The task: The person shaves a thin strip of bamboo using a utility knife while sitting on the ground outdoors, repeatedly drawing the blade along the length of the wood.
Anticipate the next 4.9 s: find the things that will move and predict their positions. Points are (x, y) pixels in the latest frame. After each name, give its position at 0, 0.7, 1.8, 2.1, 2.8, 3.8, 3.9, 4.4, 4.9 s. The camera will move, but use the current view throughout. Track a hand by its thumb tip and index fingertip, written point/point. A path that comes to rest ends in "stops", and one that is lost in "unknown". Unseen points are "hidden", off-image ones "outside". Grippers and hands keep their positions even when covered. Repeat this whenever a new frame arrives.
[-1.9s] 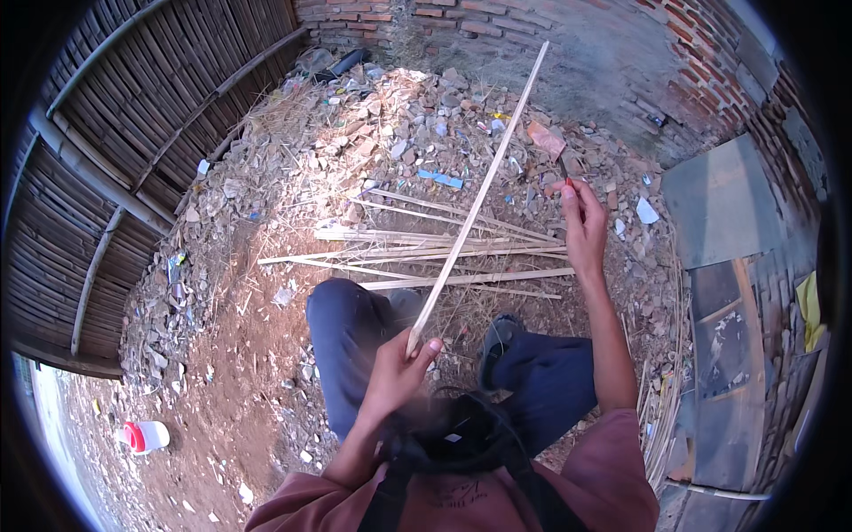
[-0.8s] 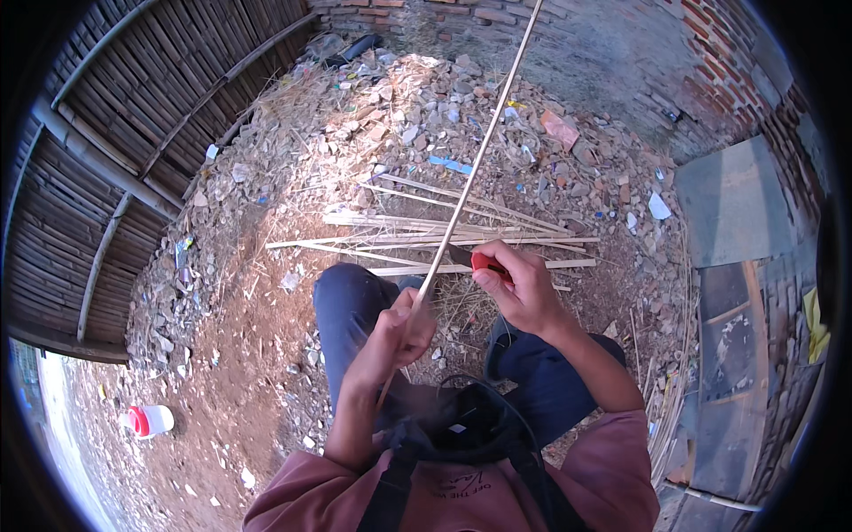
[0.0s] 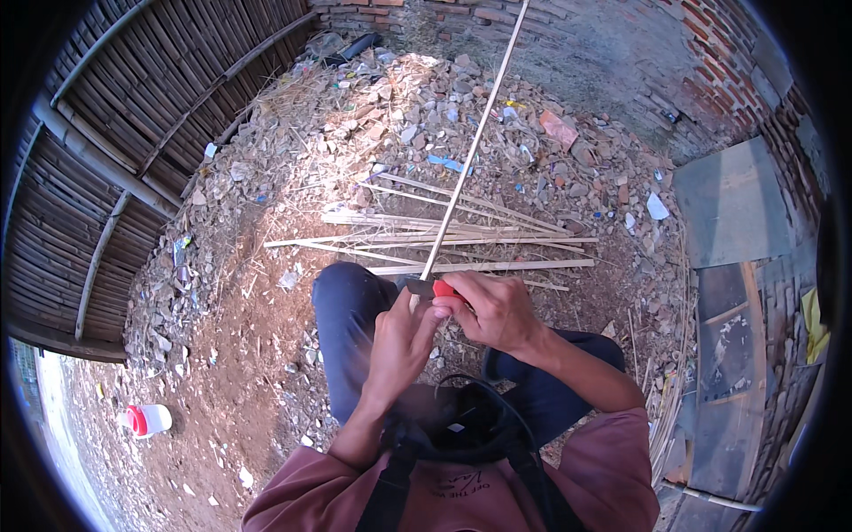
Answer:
long thin bamboo strip: (454, 201) (460, 199) (466, 204) (467, 205) (466, 200) (476, 197) (472, 198) (479, 203) (480, 200)
red utility knife: (445, 290) (456, 275) (446, 282) (447, 281) (586, 165) (463, 287) (460, 284) (498, 224) (539, 208)
left hand: (445, 304)/(433, 295) (443, 304)/(426, 311) (442, 294)/(435, 301) (438, 294)/(429, 304) (414, 326)/(406, 334) (440, 304)/(442, 308) (441, 304)/(438, 306) (439, 317)/(425, 323) (431, 321)/(419, 326)
right hand: (437, 303)/(446, 285) (450, 284)/(458, 273) (439, 292)/(452, 275) (441, 292)/(453, 277) (581, 161)/(580, 161) (454, 301)/(461, 278) (454, 299)/(461, 276) (490, 237)/(494, 222) (530, 212)/(532, 203)

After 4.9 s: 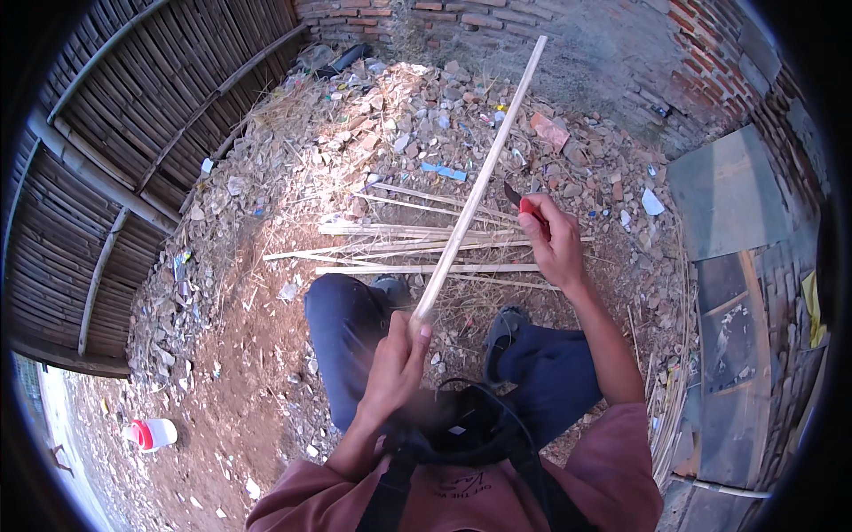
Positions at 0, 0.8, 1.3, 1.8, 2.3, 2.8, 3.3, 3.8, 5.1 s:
long thin bamboo strip: (471, 205) (465, 194) (461, 192) (471, 189) (459, 187) (467, 193) (464, 197) (456, 194) (486, 224)
red utility knife: (530, 210) (453, 293) (451, 288) (478, 244) (533, 191) (453, 293) (447, 298) (446, 281) (511, 230)
left hand: (428, 325)/(417, 330) (441, 310)/(428, 308) (442, 303)/(427, 307) (440, 311)/(431, 314) (428, 315)/(419, 328) (455, 321)/(441, 312) (454, 310)/(444, 309) (443, 293)/(431, 300) (447, 278)/(466, 305)
right hand: (521, 214)/(522, 205) (448, 306)/(453, 287) (449, 298)/(453, 281) (470, 251)/(476, 238) (531, 200)/(528, 198) (446, 309)/(452, 286) (444, 310)/(445, 292) (446, 292)/(445, 275) (503, 210)/(497, 216)

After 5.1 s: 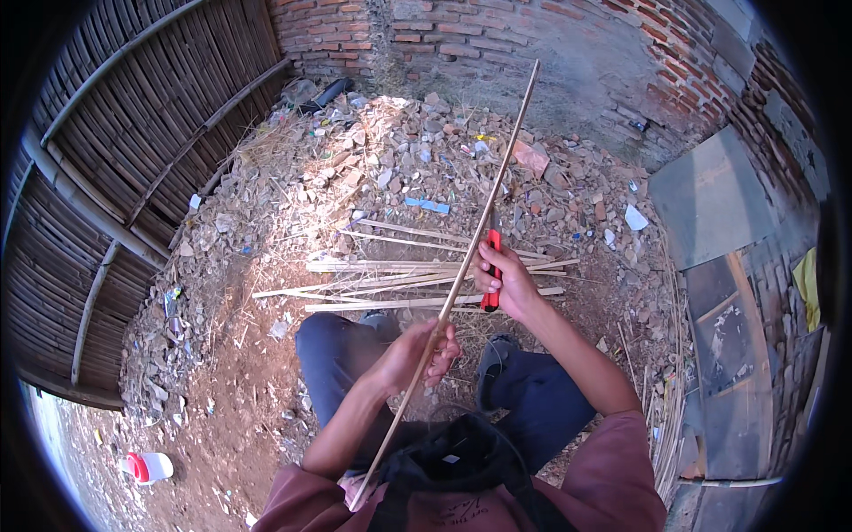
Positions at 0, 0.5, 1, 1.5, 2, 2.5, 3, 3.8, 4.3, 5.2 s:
long thin bamboo strip: (467, 259) (444, 262) (461, 274) (457, 266) (442, 257) (437, 257) (436, 258) (439, 262) (431, 260) (433, 257)
red utility knife: (493, 263) (510, 254) (497, 254) (483, 261) (460, 282) (449, 281) (447, 282) (466, 255) (450, 285) (446, 282)
left hand: (432, 314)/(452, 339) (449, 303)/(450, 280) (462, 325)/(459, 297) (442, 305)/(448, 311) (439, 300)/(434, 313) (441, 291)/(445, 304) (440, 288)/(432, 314) (458, 298)/(434, 314) (445, 291)/(441, 283) (443, 292)/(431, 291)
right hand: (483, 244)/(478, 251) (504, 229)/(487, 228) (472, 258)/(468, 258) (477, 267)/(476, 260) (454, 295)/(460, 283) (445, 290)/(449, 277) (446, 288)/(446, 274) (461, 262)/(466, 252) (445, 293)/(450, 284) (442, 293)/(444, 282)

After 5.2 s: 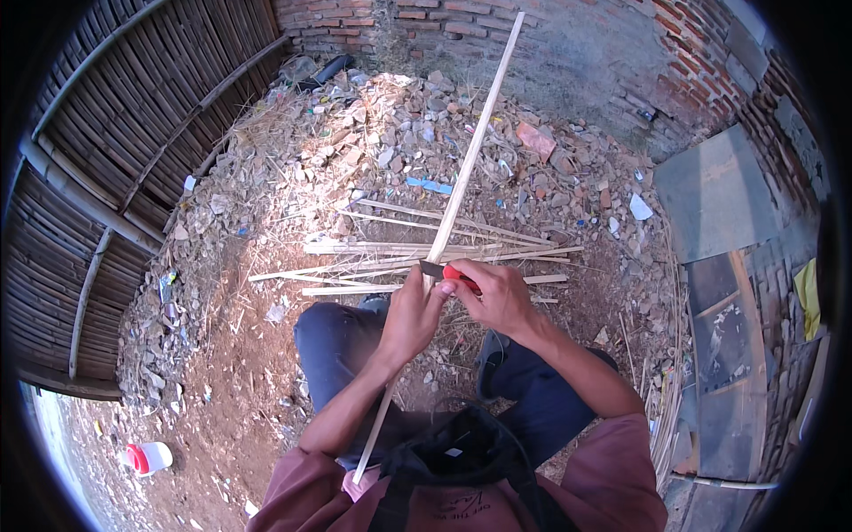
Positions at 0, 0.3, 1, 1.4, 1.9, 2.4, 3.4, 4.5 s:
red utility knife: (453, 273) (453, 270) (452, 272) (456, 267) (466, 264) (453, 277) (452, 269) (566, 171)
left hand: (449, 283)/(436, 280) (447, 276)/(435, 280) (449, 281)/(437, 279) (447, 278)/(440, 276) (444, 277)/(435, 269) (452, 288)/(443, 273) (449, 276)/(442, 276) (440, 267)/(431, 282)
right hand: (449, 284)/(451, 272) (454, 277)/(456, 268) (450, 283)/(450, 273) (454, 277)/(456, 268) (461, 271)/(464, 261) (449, 287)/(450, 274) (451, 274)/(454, 263) (549, 173)/(548, 176)

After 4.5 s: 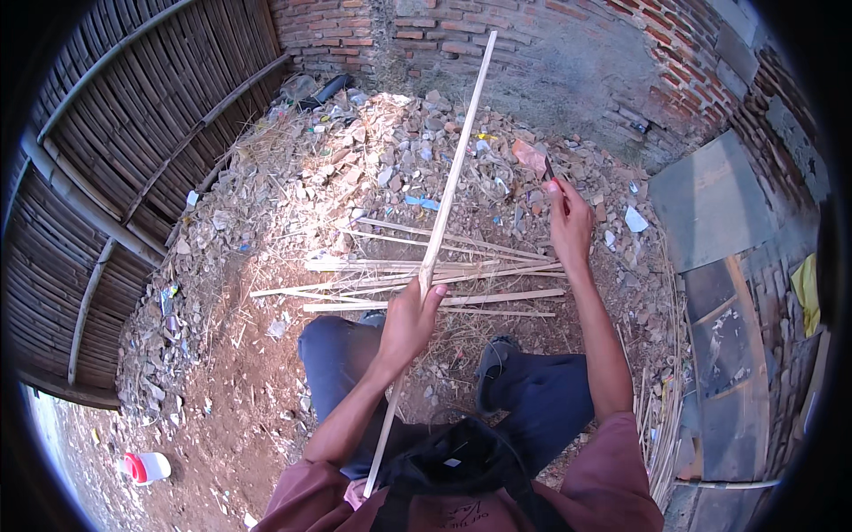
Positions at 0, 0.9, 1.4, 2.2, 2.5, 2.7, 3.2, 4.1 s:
long thin bamboo strip: (431, 255) (446, 255) (442, 256) (451, 264) stops
red utility knife: (558, 189) (461, 282) (460, 276) (510, 242) (463, 285) (454, 296) (454, 294) (527, 218)
left hand: (439, 283)/(430, 297) (448, 299)/(447, 296) (453, 300)/(440, 298) (447, 302)/(448, 313) (458, 311)/(452, 311) (460, 314)/(449, 312) (449, 305)/(453, 316) (443, 309)/(439, 326)
right hand: (542, 191)/(541, 194) (452, 295)/(458, 281) (451, 286)/(457, 275) (506, 241)/(505, 238) (454, 298)/(461, 287) (448, 307)/(452, 294) (450, 305)/(453, 294) (516, 220)/(522, 219)

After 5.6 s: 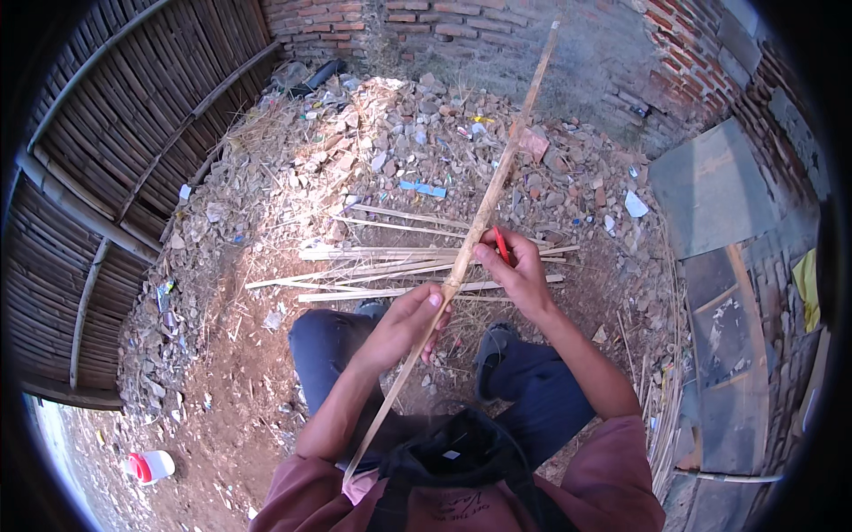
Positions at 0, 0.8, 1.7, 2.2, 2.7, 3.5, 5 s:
long thin bamboo strip: (469, 247) (459, 247) (464, 235) (441, 229) (448, 231) (447, 229) (474, 241)
red utility knife: (501, 245) (485, 250) (499, 254) (449, 285) (450, 284) (451, 275) (514, 230)
left hand: (438, 291)/(449, 310) (446, 300)/(465, 309) (443, 306)/(454, 320) (447, 302)/(438, 282) (446, 302)/(431, 273) (446, 294)/(443, 285) (455, 305)/(447, 296)
right hand: (478, 251)/(475, 249) (463, 258)/(460, 255) (484, 260)/(489, 237) (446, 299)/(446, 274) (450, 295)/(446, 271) (450, 286)/(450, 266) (482, 227)/(482, 222)

